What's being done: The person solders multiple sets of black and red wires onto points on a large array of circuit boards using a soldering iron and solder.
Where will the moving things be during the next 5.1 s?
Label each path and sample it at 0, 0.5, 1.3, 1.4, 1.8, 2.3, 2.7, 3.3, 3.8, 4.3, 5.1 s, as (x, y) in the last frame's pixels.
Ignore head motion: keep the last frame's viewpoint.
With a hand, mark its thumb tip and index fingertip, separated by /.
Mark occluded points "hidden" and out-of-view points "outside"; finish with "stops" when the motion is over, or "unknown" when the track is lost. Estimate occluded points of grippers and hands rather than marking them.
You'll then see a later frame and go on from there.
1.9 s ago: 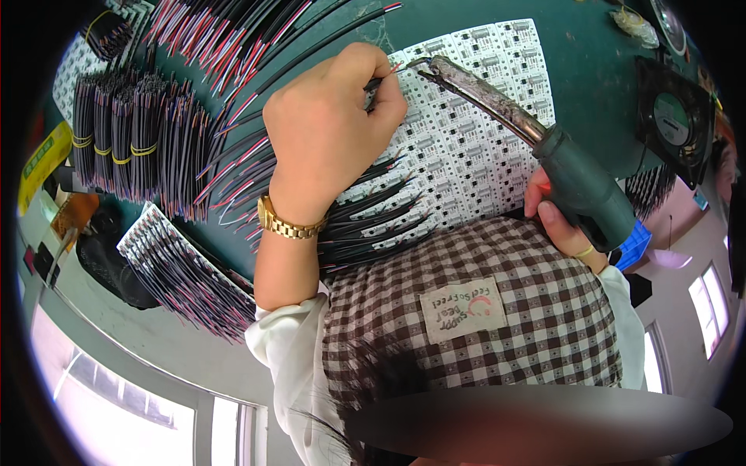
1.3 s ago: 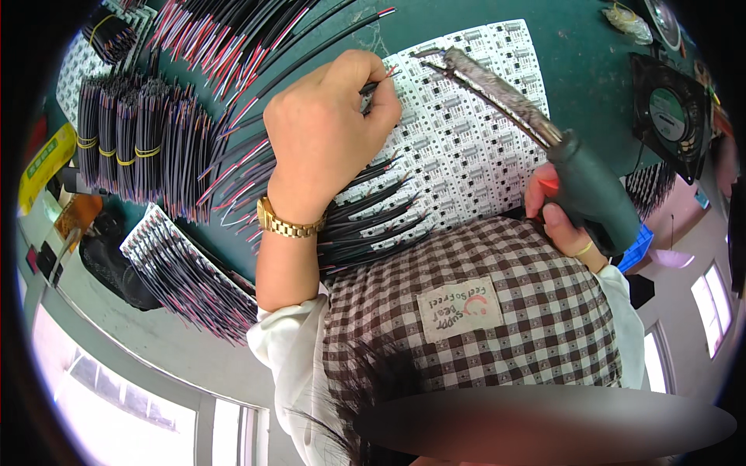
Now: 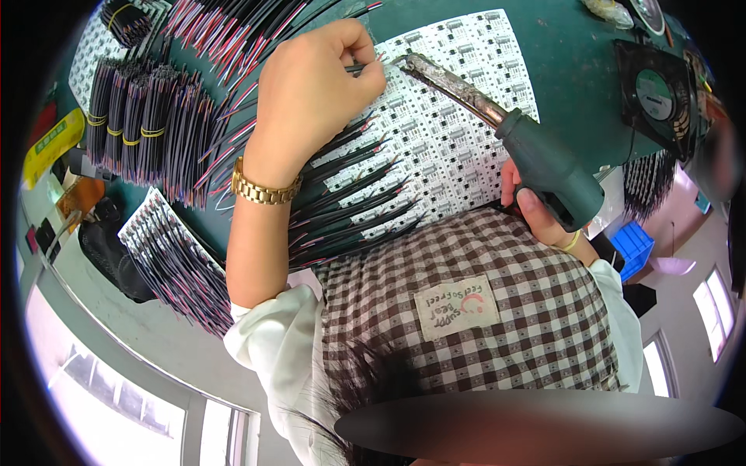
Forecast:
green soldering gun: (521, 134) (546, 141) (525, 140) (533, 146) (540, 142) (515, 148) (502, 151) (514, 151) (514, 156) (508, 151) (536, 152)
black cable with red and white leads: (305, 91) (295, 90) (287, 94) stops
black cable with red and white leads: (288, 50) (288, 50) (297, 45) (284, 44) (292, 31) (301, 119) (304, 121) (305, 116) (303, 118) (299, 117) (297, 117)
left hand: (368, 69)/(360, 66) (371, 68)/(359, 60) outside (344, 5)/(331, 1) (322, 13)/(314, 9) (371, 96)/(371, 92) (370, 93)/(373, 93) (370, 91)/(373, 91) (374, 93)/(372, 89) (373, 90)/(372, 89) (370, 88)/(369, 89)
right hand: (511, 198)/(509, 173) (535, 209)/(512, 153) (513, 201)/(498, 158) (518, 205)/(500, 160) (524, 205)/(504, 158) (500, 216)/(486, 168) (502, 224)/(477, 175) (494, 217)/(484, 184) (505, 226)/(494, 180) (503, 218)/(491, 186) (514, 213)/(506, 170)

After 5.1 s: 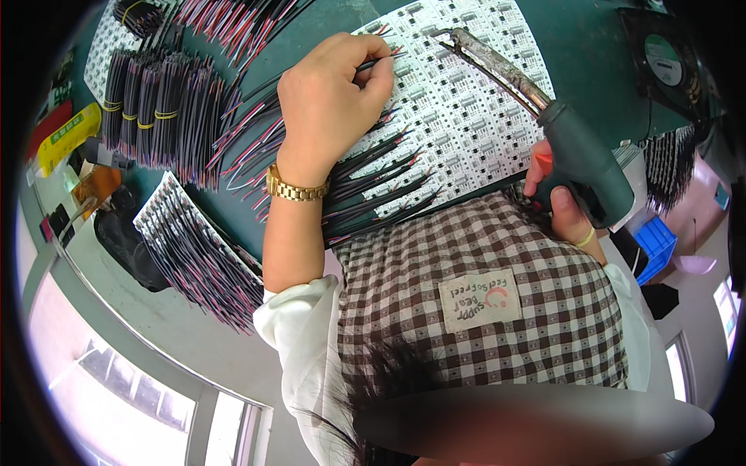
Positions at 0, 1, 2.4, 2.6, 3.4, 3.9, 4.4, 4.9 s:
green soldering gun: (562, 126) (523, 126) (585, 105) (595, 108) (535, 115) (539, 123) (564, 144) (538, 148)
handful of black cables: hidden hidden outside (272, 15) (180, 69) (311, 119) (352, 114) (362, 118)
left hand: (384, 60)/(382, 61) (382, 62)/(383, 53) outside (315, 5)/outside (175, 22)/(143, 40) (314, 70)/(336, 17) (383, 94)/(411, 66) (388, 99)/(407, 67)
right hand: (541, 192)/(531, 146) (519, 196)/(512, 155) (578, 176)/(549, 126) (582, 172)/(560, 125) (530, 178)/(512, 141) (529, 182)/(514, 146) (550, 211)/(526, 156) (527, 216)/(515, 169)

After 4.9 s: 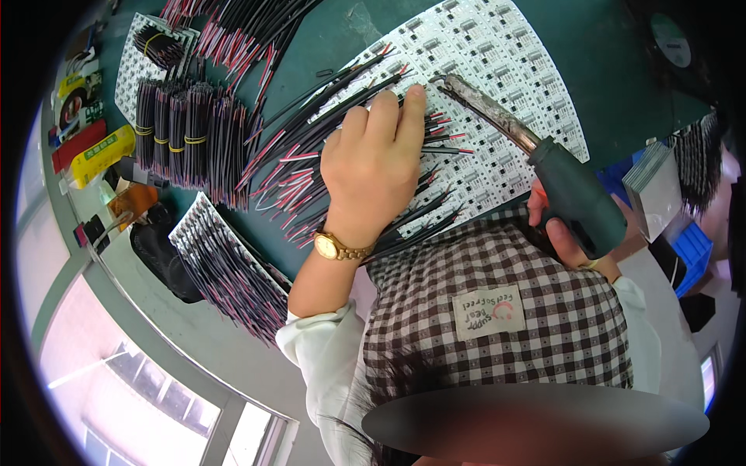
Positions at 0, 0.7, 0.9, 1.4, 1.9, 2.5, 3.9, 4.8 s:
green soldering gun: (551, 161) (577, 159) (564, 153) (559, 158) (553, 154) (579, 151) (578, 155) (579, 166)
handful of black cables: (375, 144) (369, 142) (370, 140) (365, 142) (367, 142) (366, 134) (363, 136) (379, 151)
left hand: (398, 124)/(413, 91) (392, 120)/(413, 92) (393, 117)/(414, 92) (391, 119)/(419, 95) (390, 121)/(416, 95) (380, 118)/(420, 89) (389, 115)/(420, 97) (405, 132)/(427, 103)
right hand: (543, 231)/(530, 183) (564, 232)/(537, 174) (574, 232)/(537, 170) (560, 237)/(530, 188) (570, 234)/(541, 202) (595, 238)/(543, 169) (586, 241)/(544, 170) (573, 234)/(551, 171)

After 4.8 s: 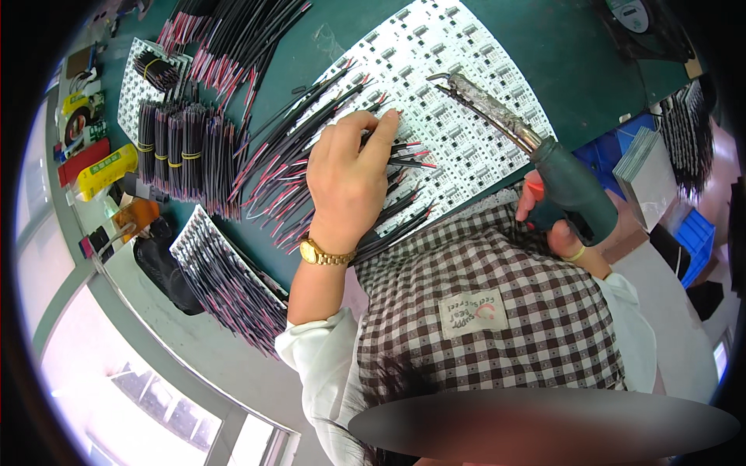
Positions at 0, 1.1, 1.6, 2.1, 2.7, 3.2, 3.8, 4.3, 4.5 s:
green soldering gun: (552, 161) (540, 173) (541, 169) (531, 171) (539, 177) (527, 178) (549, 177) (535, 179) (534, 180)
left hand: (376, 143)/(393, 114) (394, 140)/(400, 120) (381, 135)/(400, 116) (385, 134)/(399, 116) (384, 134)/(400, 119) (389, 135)/(405, 119) stops
right hand: (551, 229)/(526, 168) (538, 238)/(518, 194) (547, 244)/(524, 178) (540, 241)/(523, 209) (545, 242)/(525, 180) (526, 240)/(516, 195) (533, 237)/(529, 193) (531, 242)/(522, 197) (532, 244)/(522, 200)

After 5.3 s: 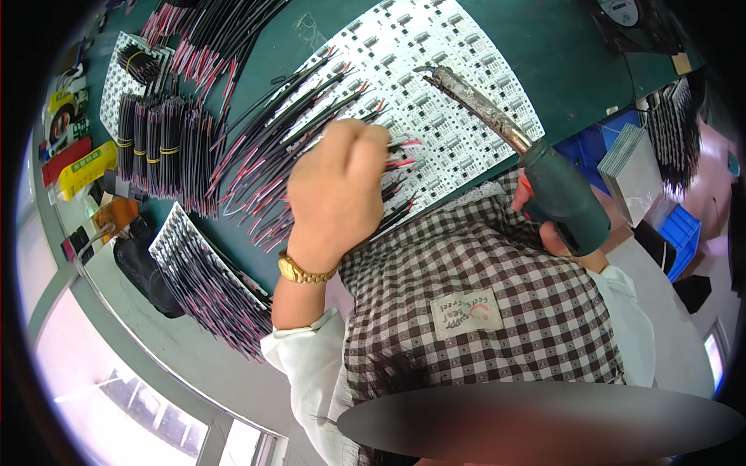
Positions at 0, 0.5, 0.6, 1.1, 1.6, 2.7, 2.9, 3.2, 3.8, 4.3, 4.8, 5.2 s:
green soldering gun: (542, 163) (539, 178) (534, 180) (523, 184) (550, 182) (548, 181) (542, 179) (534, 182) (555, 175) (549, 178) (537, 193) (539, 194)
handful of black cables: (338, 177) (356, 180) (354, 182) (356, 180) (357, 179) (354, 170) (351, 172) (351, 174) (348, 176) (360, 202) (366, 199) (372, 195)
left hand: (377, 162)/(386, 133) (392, 151)/(398, 130) (390, 150)/(395, 130) (390, 151)/(396, 130) (391, 148)/(397, 128) (372, 148)/(401, 126) (372, 147)/(399, 127) (386, 144)/(402, 131) (381, 145)/(399, 131) (387, 172)/(405, 149) (399, 158)/(401, 143) (405, 156)/(406, 141)
right hand: (543, 240)/(521, 165) (529, 233)/(517, 199) (525, 236)/(517, 196) (523, 242)/(511, 196) (548, 244)/(530, 199) (552, 245)/(525, 201) (554, 245)/(526, 193) (536, 236)/(523, 213) (561, 246)/(528, 175) (554, 252)/(526, 193) (538, 252)/(523, 210) (536, 250)/(524, 207)

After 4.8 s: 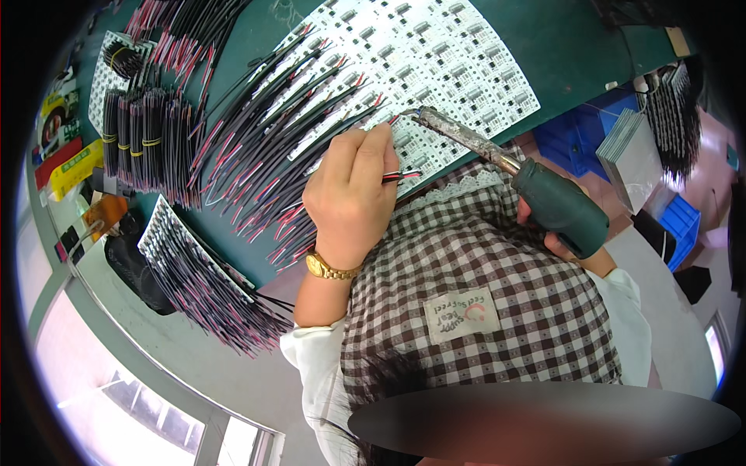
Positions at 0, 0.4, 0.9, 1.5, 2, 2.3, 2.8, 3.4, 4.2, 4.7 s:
green soldering gun: (534, 181) (536, 181) (533, 181) (547, 176) (533, 177) (538, 178) (544, 176) (532, 180) (546, 177) (555, 183)
handful of black cables: (349, 191) (354, 187) (350, 181) (345, 175) (343, 179) (345, 178) (340, 171) (343, 175) (336, 197) (353, 178)
right hand: (535, 243)/(519, 198) (533, 241)/(519, 194) (531, 243)/(520, 199) (549, 242)/(530, 206) (534, 236)/(524, 218) (532, 235)/(526, 216) (538, 232)/(524, 202) (544, 246)/(527, 208) (554, 251)/(528, 183) (550, 244)/(536, 209)

